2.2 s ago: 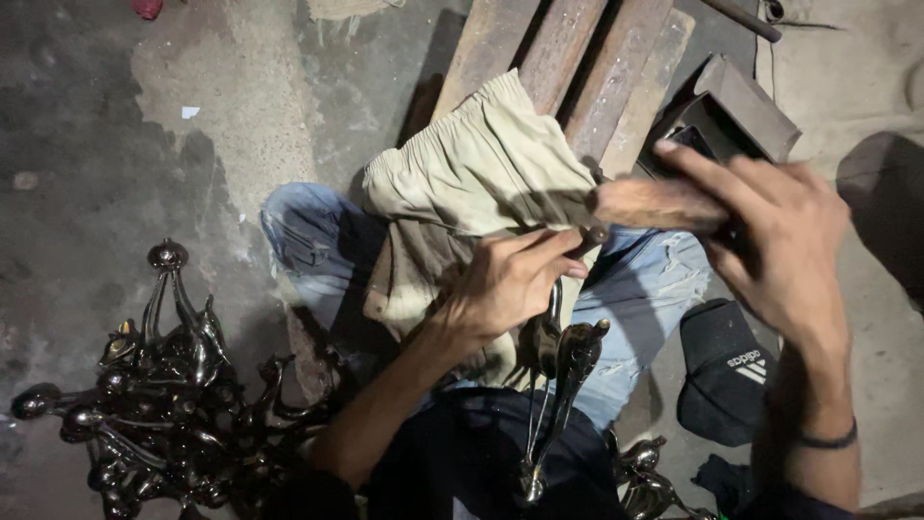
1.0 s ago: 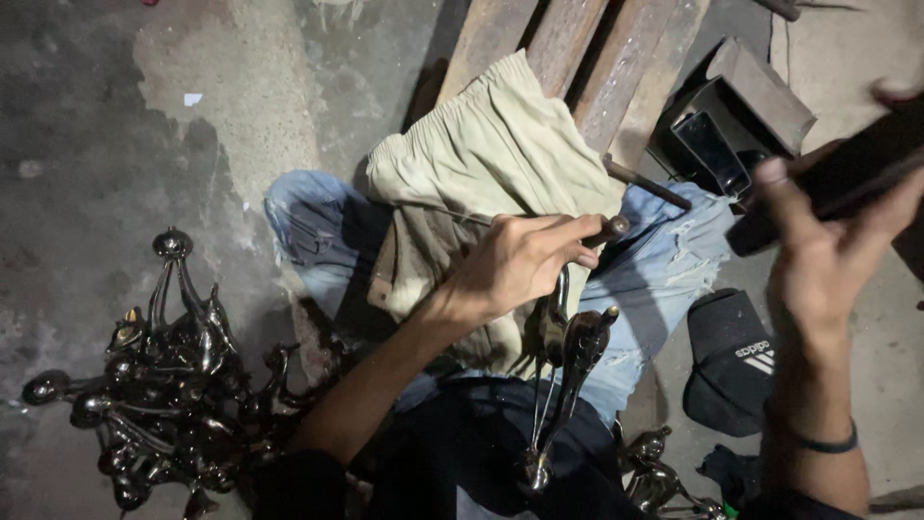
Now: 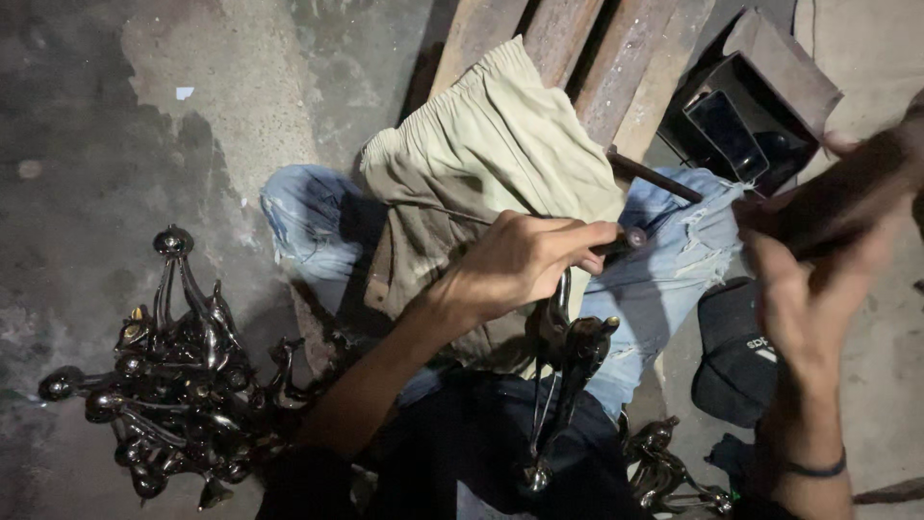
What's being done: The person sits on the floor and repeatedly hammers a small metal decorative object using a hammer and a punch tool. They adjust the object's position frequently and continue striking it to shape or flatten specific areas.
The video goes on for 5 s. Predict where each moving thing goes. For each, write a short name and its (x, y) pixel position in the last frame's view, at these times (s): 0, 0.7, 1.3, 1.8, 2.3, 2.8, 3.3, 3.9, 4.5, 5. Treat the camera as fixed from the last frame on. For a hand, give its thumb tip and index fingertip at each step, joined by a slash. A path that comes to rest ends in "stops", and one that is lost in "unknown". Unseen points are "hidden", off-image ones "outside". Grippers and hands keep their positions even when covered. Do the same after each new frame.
wooden mallet stick: (840, 195) (807, 187) (809, 193) (676, 257) (627, 304) (627, 304) (627, 304) (627, 304) (623, 253) (758, 136)
metal punch: (621, 244) (603, 235) (596, 241) (583, 249) (575, 249) (554, 224) (552, 216) (554, 227) (563, 228) (568, 221)
dark metal deer figurine: (567, 363) (566, 351) (561, 364) (562, 383) (568, 383) (555, 350) (563, 333) (561, 364) (566, 350) (557, 341)
left hand: (585, 259)/(613, 229) (578, 249)/(599, 223) (571, 255)/(592, 223) (573, 265)/(586, 239) (568, 272)/(573, 247) (552, 249)/(556, 234) (558, 241)/(562, 237) (553, 246)/(557, 225) (573, 254)/(571, 250) (566, 240)/(564, 220)
right hand: (721, 238)/(731, 206) (754, 201)/(800, 163) (746, 226)/(794, 160) (657, 277)/(701, 241) outside outside unknown

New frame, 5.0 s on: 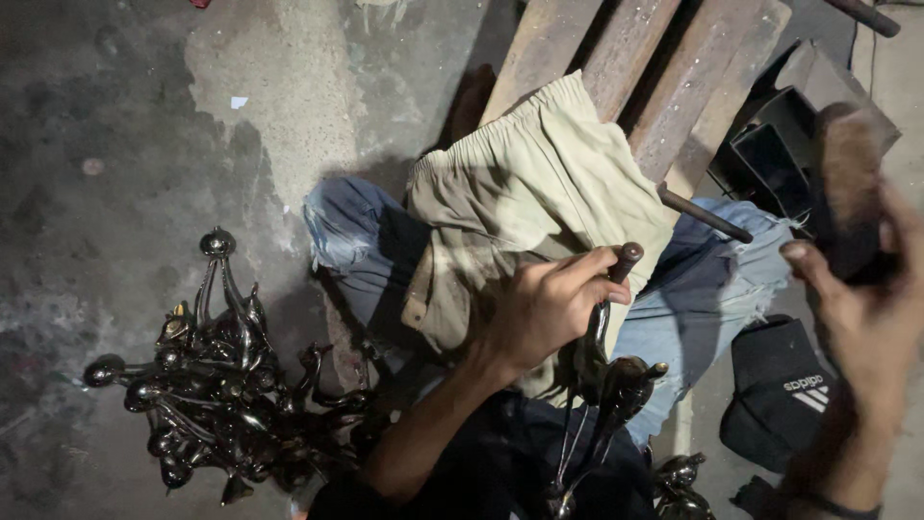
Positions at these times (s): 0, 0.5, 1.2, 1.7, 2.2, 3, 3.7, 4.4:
wooden mallet stick: (847, 195) (809, 169) (741, 222) (731, 273) (813, 281) (822, 198) (807, 191) (694, 239)
metal punch: (622, 266) (623, 266) (644, 268) (611, 263) (621, 275) (628, 272) stops
left hand: (618, 286)/(618, 264) (619, 288)/(617, 266) (629, 287)/(635, 261) (620, 287)/(614, 259) (622, 295)/(623, 284) (616, 287)/(623, 267) (628, 286)/(625, 276) (623, 284)/(630, 273)
right hand: (797, 248)/(856, 206) (759, 225)/(789, 138) (781, 256)/(758, 183) (768, 308)/(769, 240) (754, 264)/(779, 254) (775, 235)/(812, 205) (778, 250)/(808, 175) (758, 251)/(729, 197)

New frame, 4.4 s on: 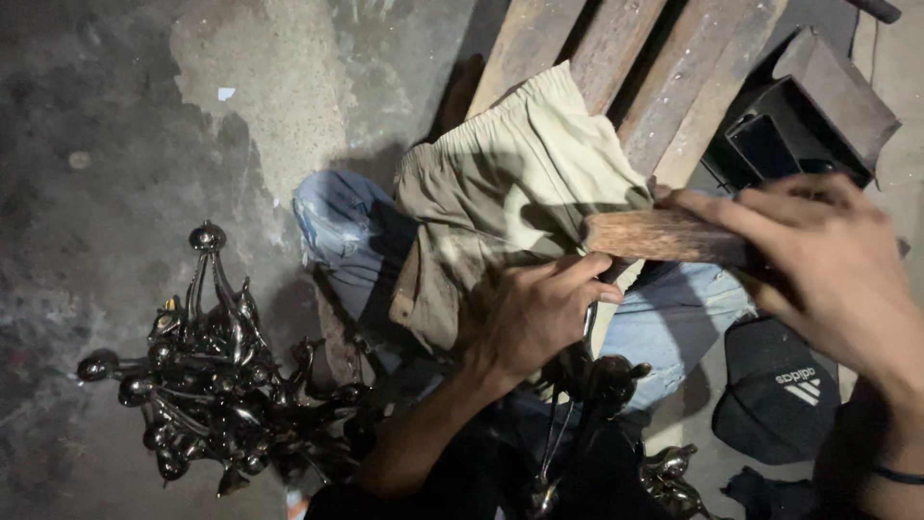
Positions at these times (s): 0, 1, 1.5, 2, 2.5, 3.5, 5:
wooden mallet stick: (676, 238) (822, 147) (764, 165) (700, 209) (708, 230) (809, 160) (742, 214)
metal punch: (614, 269) (629, 263) (636, 259) (634, 260) (635, 264) (628, 267) (631, 286)
left hand: (606, 283)/(613, 271) (626, 290)/(623, 263) (626, 290)/(626, 260) (623, 288)/(627, 263) (628, 294)/(628, 265) (618, 294)/(615, 276) (621, 313)/(615, 302)
right hand: (744, 249)/(715, 194) (733, 242)/(735, 188) (733, 226)/(735, 140) (744, 250)/(719, 189) (743, 261)/(734, 187) (748, 258)/(714, 181) (739, 273)/(724, 209)

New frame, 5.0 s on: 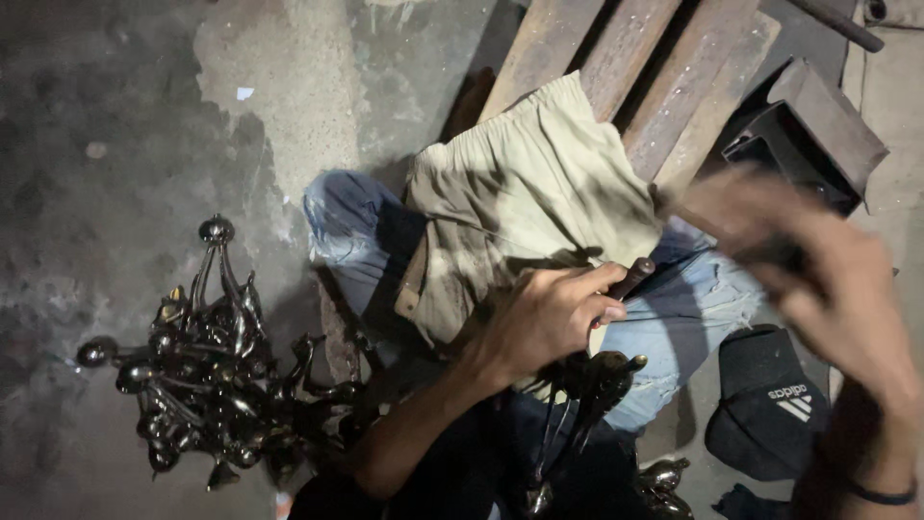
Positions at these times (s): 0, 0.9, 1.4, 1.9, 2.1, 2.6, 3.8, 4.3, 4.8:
wooden mallet stick: (736, 217) (782, 199) (770, 371) (765, 319) (724, 319) (759, 341) (710, 381) (715, 377) (699, 396)
metal punch: (631, 280) (633, 276) (624, 260) (637, 287) (640, 293) (637, 316) (612, 346) (606, 343) (598, 340)
dark metal deer figurine: (585, 390) (585, 391) (581, 402) (568, 409) (567, 411) (565, 400) (567, 390) (563, 392) (557, 390)
left hand: (621, 306)/(615, 296) (618, 319)/(609, 303) (607, 294)/(622, 252) (599, 289)/(635, 267) (599, 295)/(641, 275) (597, 301)/(651, 302) (578, 306)/(628, 343) (569, 291)/(620, 333) (561, 293)/(610, 331)
right hand: (733, 273)/(720, 212) (749, 243)/(794, 191) (726, 331)/(764, 332) (728, 337)/(762, 313) (732, 342)/(779, 301) (715, 357)/(756, 318) (680, 380)/(727, 367) (676, 362)/(718, 355) (661, 364)/(703, 363)

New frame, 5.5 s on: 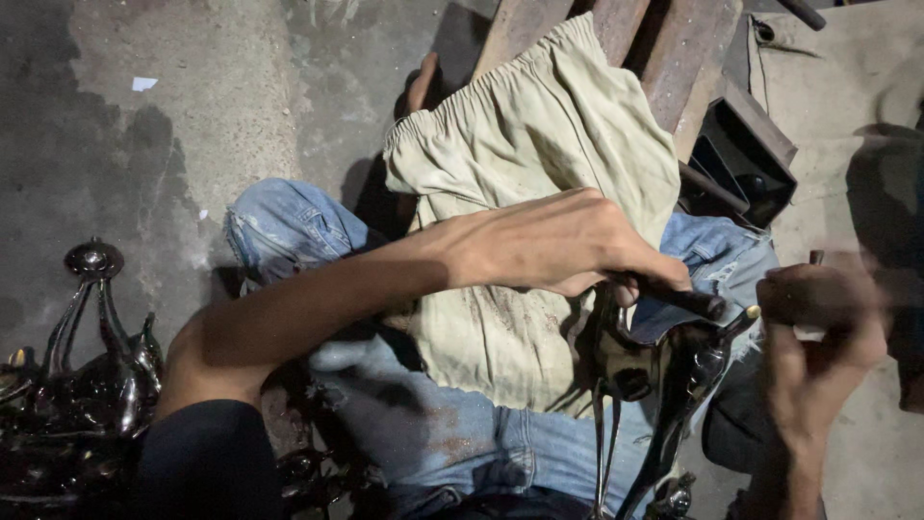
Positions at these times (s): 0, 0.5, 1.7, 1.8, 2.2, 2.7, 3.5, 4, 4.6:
wooden mallet stick: (834, 298) (849, 324) (776, 291) (756, 292) (756, 292) (831, 306) (892, 251) (891, 237) (849, 241)
metal punch: (681, 298) (678, 297) (672, 289) (669, 284) (671, 280) (662, 173) (713, 218) (714, 251) (709, 253)
dark metal deer figurine: (657, 383) (658, 380) (658, 380) (659, 380) (662, 384) (668, 366) (668, 362) (669, 368) (665, 370)
left hand: (605, 257)/(685, 284) (608, 268)/(683, 283) (622, 298)/(674, 278) (619, 295)/(674, 276) (615, 292)/(666, 272) (661, 219)/(673, 169) (647, 234)/(706, 204) (620, 251)/(710, 241) (634, 257)/(703, 246)
right hand: (770, 305)/(820, 274) (769, 305)/(834, 268) (748, 293)/(782, 244) (753, 298)/(778, 251) (751, 293)/(774, 257) (772, 290)/(828, 256) (827, 264)/(881, 213) (845, 259)/(844, 229) (830, 288)/(828, 210)

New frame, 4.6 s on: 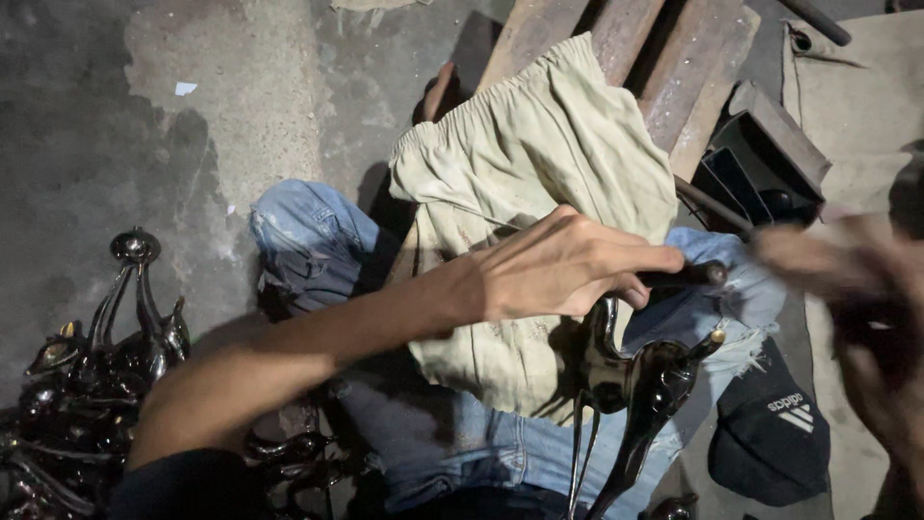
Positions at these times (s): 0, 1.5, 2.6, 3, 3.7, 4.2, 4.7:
wooden mallet stick: (830, 272) (761, 280) (855, 272) (773, 284) (788, 295) (842, 263) (811, 285)
metal punch: (683, 276) (627, 279) (645, 288) (630, 287) (633, 290) (629, 296) (626, 293)
left hand: (612, 275)/(677, 269) (597, 269)/(664, 263) (573, 266)/(651, 271) (595, 270)/(652, 268) (573, 260)/(643, 272) (569, 263)/(639, 279) (568, 267)/(635, 279)
right hand: (809, 317)/(810, 239) (796, 281)/(806, 259) (805, 272)/(809, 266) (799, 275)/(810, 263) (794, 280)/(806, 260) (787, 289)/(800, 264) (780, 300)/(794, 270)

